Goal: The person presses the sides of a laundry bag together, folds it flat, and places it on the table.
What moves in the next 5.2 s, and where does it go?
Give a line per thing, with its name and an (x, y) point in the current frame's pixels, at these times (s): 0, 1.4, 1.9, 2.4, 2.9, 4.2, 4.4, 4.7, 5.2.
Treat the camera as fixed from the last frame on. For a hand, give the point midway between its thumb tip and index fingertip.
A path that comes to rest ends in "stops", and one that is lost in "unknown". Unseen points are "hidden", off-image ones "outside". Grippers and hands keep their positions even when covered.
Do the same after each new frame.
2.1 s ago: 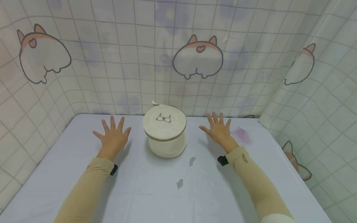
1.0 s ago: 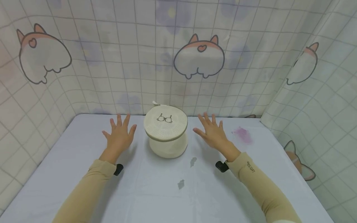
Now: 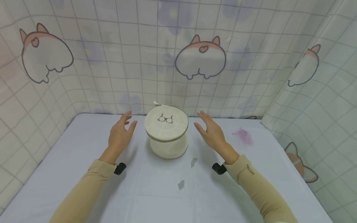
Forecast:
left hand: (135, 116) (141, 117) (144, 116) (147, 117) (147, 119) (149, 120) stops
right hand: (195, 118) (191, 119) (187, 117) (185, 118) (185, 118) (186, 119) stops

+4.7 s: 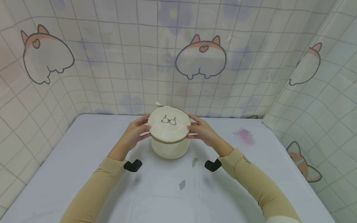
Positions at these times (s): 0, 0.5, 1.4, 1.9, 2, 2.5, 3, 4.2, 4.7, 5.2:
left hand: (151, 120) (151, 121) (151, 123) (152, 123) (151, 124) (152, 125) (151, 125) (152, 126) stops

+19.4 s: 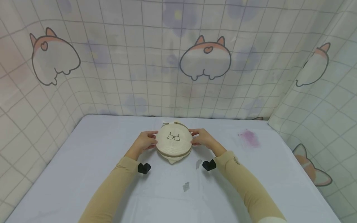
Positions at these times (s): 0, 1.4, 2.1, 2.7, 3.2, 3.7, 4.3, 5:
left hand: (158, 136) (158, 137) (158, 137) (157, 136) (157, 134) (160, 130) (166, 133) (167, 134)
right hand: (189, 135) (189, 136) (189, 136) (190, 135) (192, 134) (193, 131) (184, 133) (179, 134)

